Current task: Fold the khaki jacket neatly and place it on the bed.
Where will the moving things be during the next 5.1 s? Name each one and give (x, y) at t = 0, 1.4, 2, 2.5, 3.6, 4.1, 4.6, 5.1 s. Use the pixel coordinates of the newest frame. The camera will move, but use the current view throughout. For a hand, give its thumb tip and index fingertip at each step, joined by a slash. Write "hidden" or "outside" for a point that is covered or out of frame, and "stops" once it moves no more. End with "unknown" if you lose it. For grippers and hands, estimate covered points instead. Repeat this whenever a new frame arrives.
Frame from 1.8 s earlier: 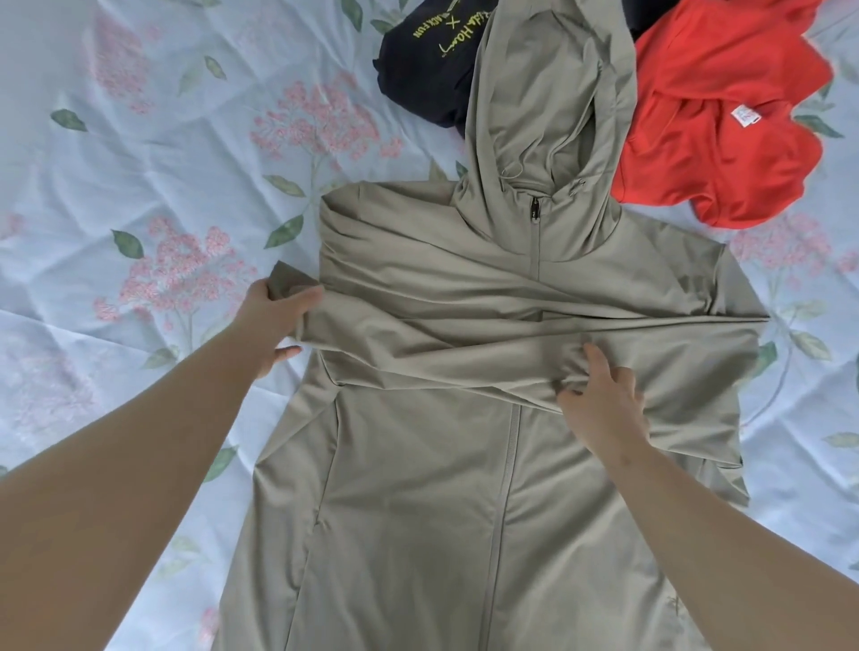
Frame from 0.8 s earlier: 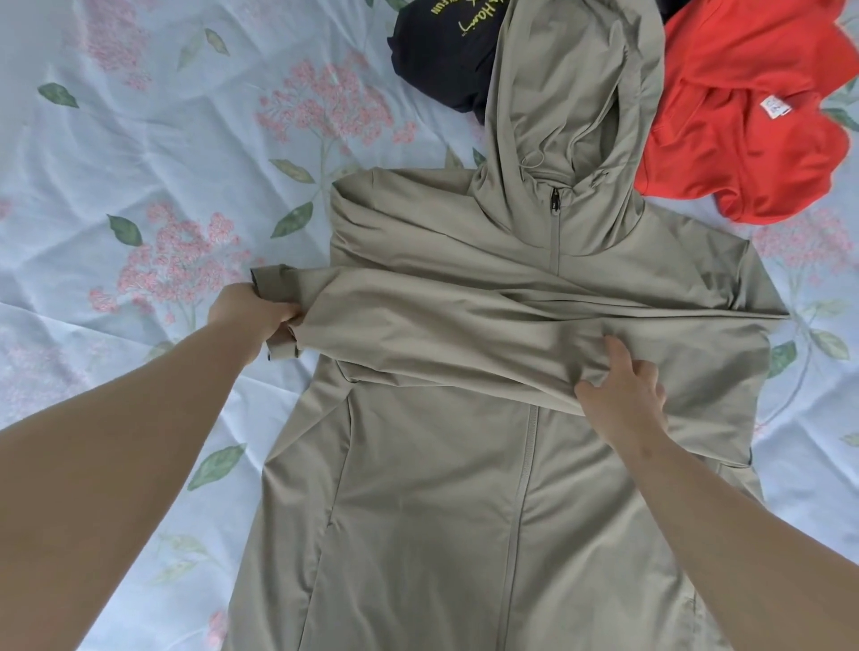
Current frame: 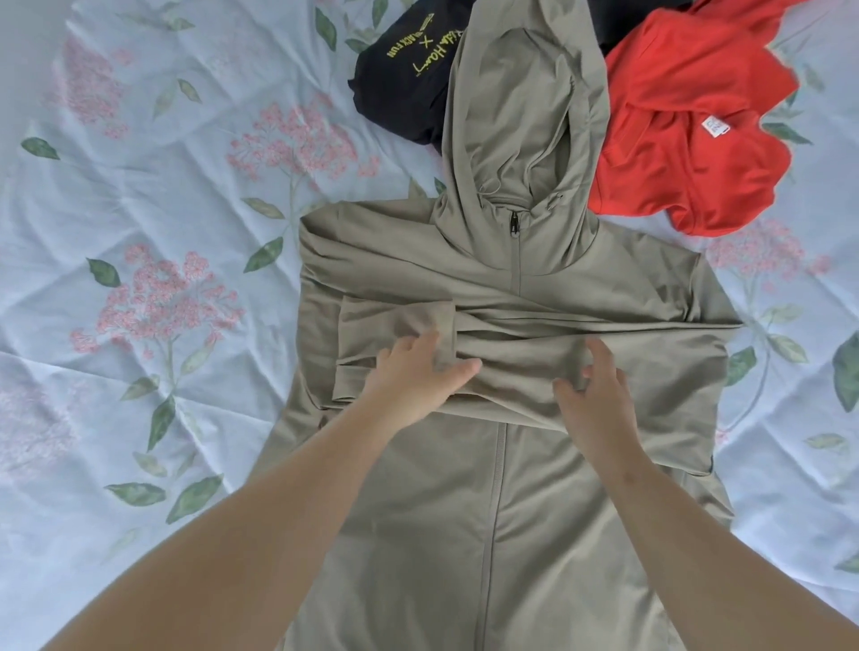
khaki hooded jacket: (499, 409) (513, 352) (507, 397) (498, 431) (499, 435) (488, 456) (495, 474) (491, 479)
left hand: (471, 360)/(441, 330) (465, 218)/(451, 190) (478, 283)/(487, 273) (418, 347)/(415, 356) (438, 393)/(427, 384) (520, 564)/(525, 499) (517, 569)/(514, 511) (454, 562)/(440, 524)
right hand: (561, 377)/(584, 331) (569, 55)/(561, 63) (552, 336)/(551, 352) (619, 396)/(607, 399) (586, 422)/(581, 406) (655, 603)/(710, 585) outside (583, 603)/(611, 548)

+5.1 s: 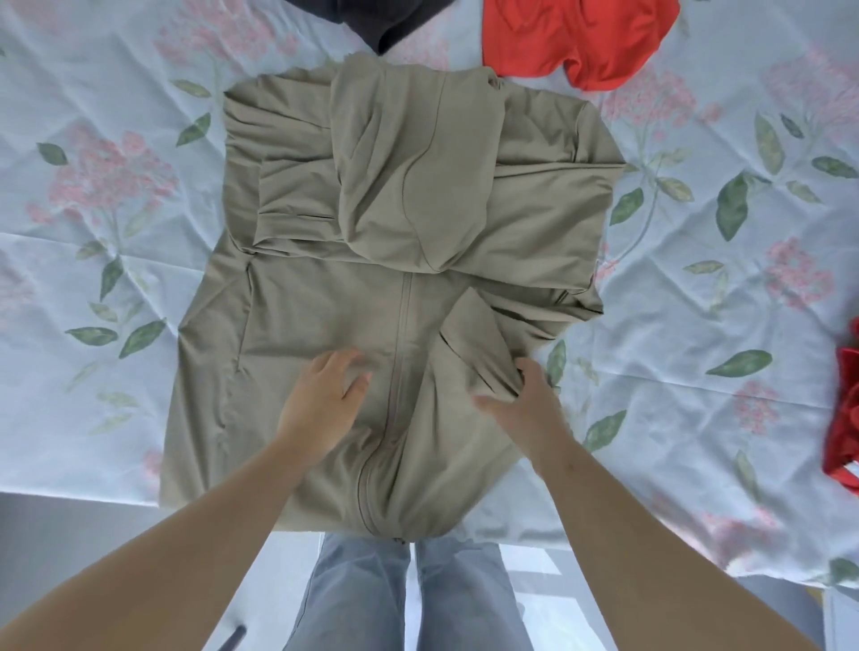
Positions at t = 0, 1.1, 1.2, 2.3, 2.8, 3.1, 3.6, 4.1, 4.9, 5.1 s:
khaki hooded jacket: (396, 302) (352, 316) (349, 312) (271, 233) (264, 207) (283, 206) (284, 209) (324, 219) (360, 101) (379, 86)
left hand: (364, 370)/(357, 350) (329, 431)/(336, 418) (294, 425)/(321, 406) (252, 315)/(227, 324) (250, 279)/(241, 292) (249, 295)/(230, 284) (218, 244)/(204, 226) (128, 263)/(173, 272) outside (224, 8)/outside
right hand: (472, 393)/(507, 363) (507, 384)/(498, 393) (514, 404)/(512, 407) (255, 399)/(308, 320) (294, 340)/(314, 306) (368, 314)/(347, 317) (462, 256)/(449, 290) (506, 315)/(503, 360) outside (538, 21)/outside

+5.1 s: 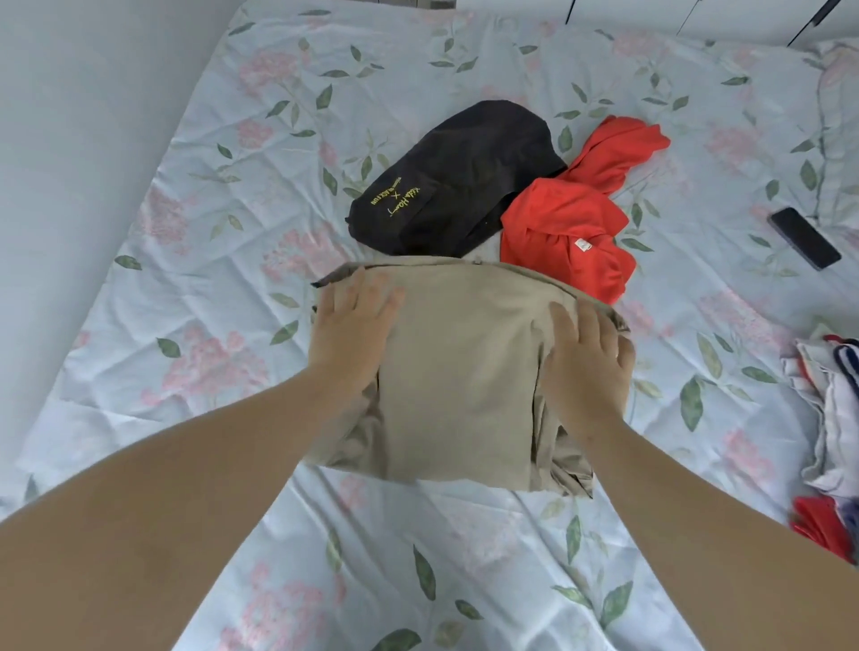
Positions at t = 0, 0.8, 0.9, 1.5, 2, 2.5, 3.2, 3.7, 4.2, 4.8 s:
khaki hooded jacket: (459, 376) (451, 366) (450, 391) (445, 467) (449, 487) (447, 491) (450, 492) (448, 474) (448, 475) (456, 485)
left hand: (363, 327)/(398, 279) (363, 455)/(399, 430) (362, 475)/(398, 458) (326, 535)/(291, 513) (278, 565)/(272, 571) (299, 530)/(278, 527) (389, 415)/(381, 385) (400, 373)/(390, 344) (465, 439)/(464, 397) (451, 419)/(454, 362)
right hand: (560, 349)/(560, 300) (526, 460)/(503, 436) (526, 486)/(499, 462) (548, 574)/(571, 569) (593, 609)/(590, 607) (577, 558)/(591, 557) (505, 429)/(516, 405) (507, 402)/(526, 373) (545, 537)/(570, 536) (452, 544)/(465, 551)

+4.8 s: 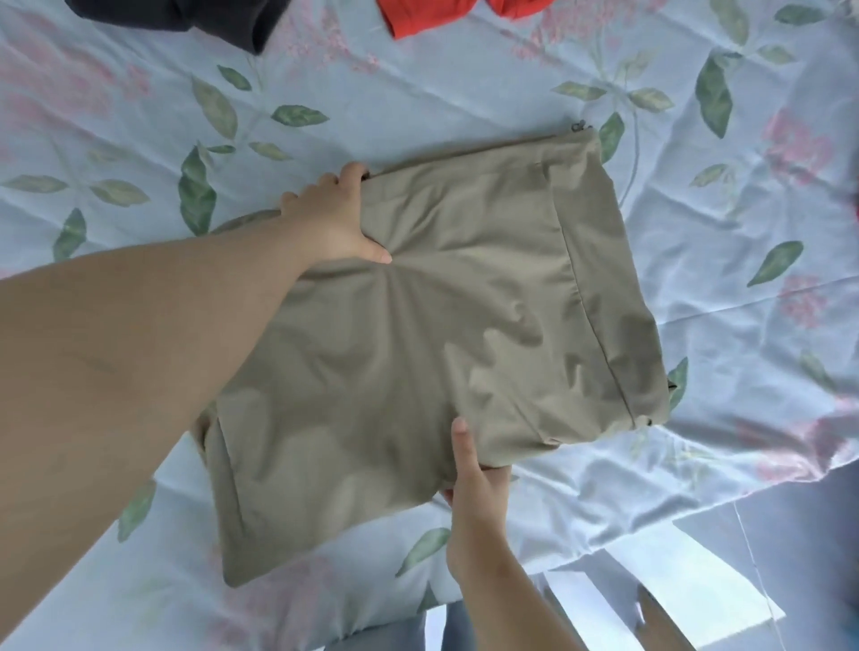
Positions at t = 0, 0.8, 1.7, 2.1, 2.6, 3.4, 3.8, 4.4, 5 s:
khaki hooded jacket: (429, 342) (441, 379) (473, 295) (449, 416) (453, 400) (723, 358) outside outside outside
left hand: (389, 261)/(362, 178) (386, 304)/(391, 283) (282, 467)/(269, 350) (330, 448)/(313, 442) (352, 385)/(271, 387) (560, 294)/(519, 299) outside outside outside
right hand: (451, 417)/(472, 414) (516, 454)/(516, 439) (720, 383)/(748, 354) (577, 435)/(590, 433) (544, 371)/(594, 373) outside outside outside outside

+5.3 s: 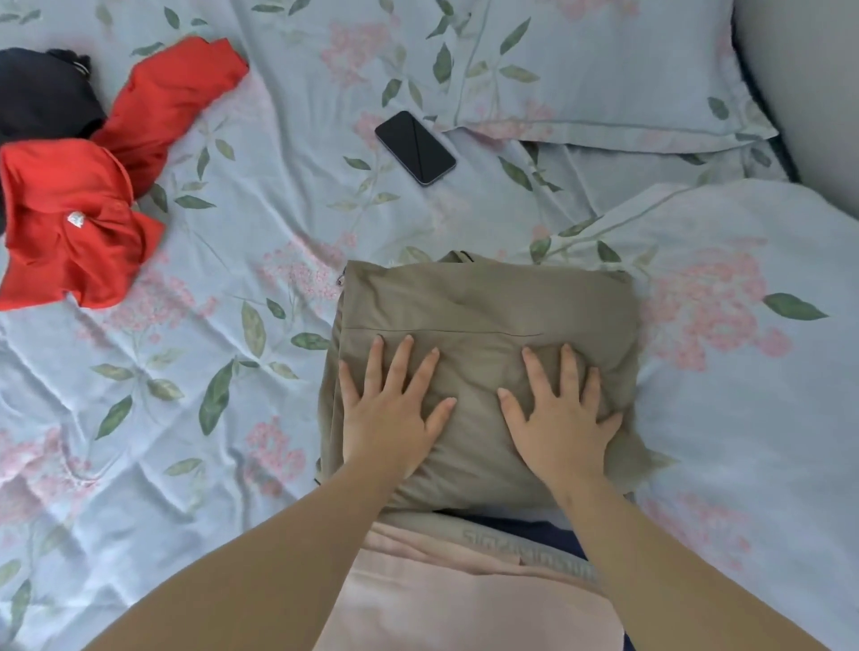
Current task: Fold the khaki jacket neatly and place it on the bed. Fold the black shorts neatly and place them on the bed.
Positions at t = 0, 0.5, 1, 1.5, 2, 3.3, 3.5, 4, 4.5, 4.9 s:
khaki hooded jacket: (481, 383) (483, 338) stops
black shorts with yellow print: (43, 101) (43, 101) (43, 101) (43, 101) (43, 101) (55, 159) (17, 170) outside outside outside
left hand: (450, 393)/(431, 340) (403, 383)/(389, 322) outside unknown
right hand: (501, 387)/(527, 346) (468, 366)/(508, 316) outside unknown

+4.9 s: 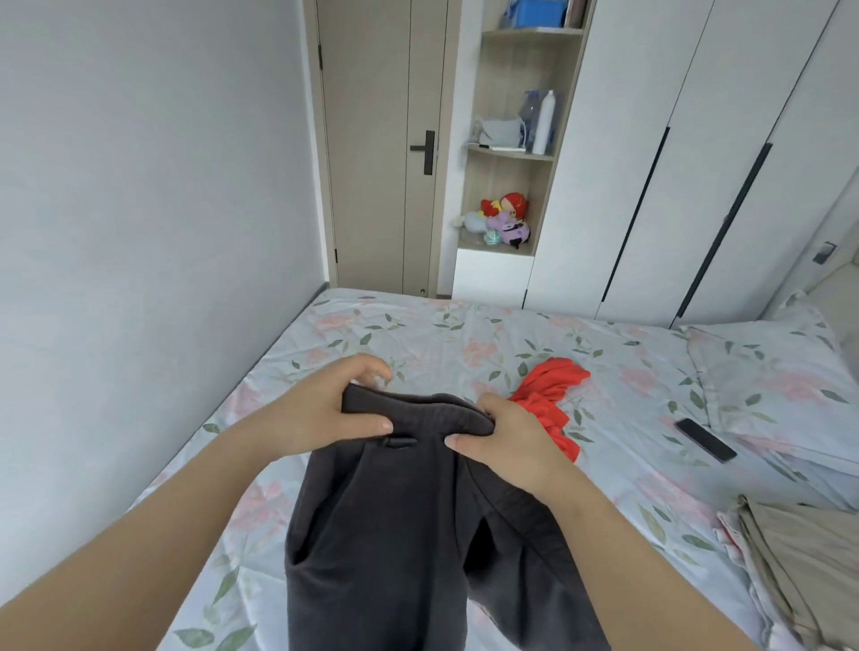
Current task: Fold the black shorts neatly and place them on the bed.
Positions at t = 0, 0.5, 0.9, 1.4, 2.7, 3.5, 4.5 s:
black shorts with yellow print: (423, 523) (411, 466) (443, 439) (411, 439) (402, 463) (431, 496) (378, 464)
left hand: (388, 419)/(393, 386) (378, 326)/(404, 307) (347, 320)/(348, 312) (302, 303)/(292, 297) (305, 344)/(312, 335) (359, 391)/(341, 409) (412, 318)/(378, 334)
right hand: (447, 433)/(482, 431) (494, 409)/(516, 414) (486, 384)/(499, 374) (525, 384)/(523, 376) (537, 366)/(526, 360) (509, 462)/(507, 438) (459, 450)/(462, 444)

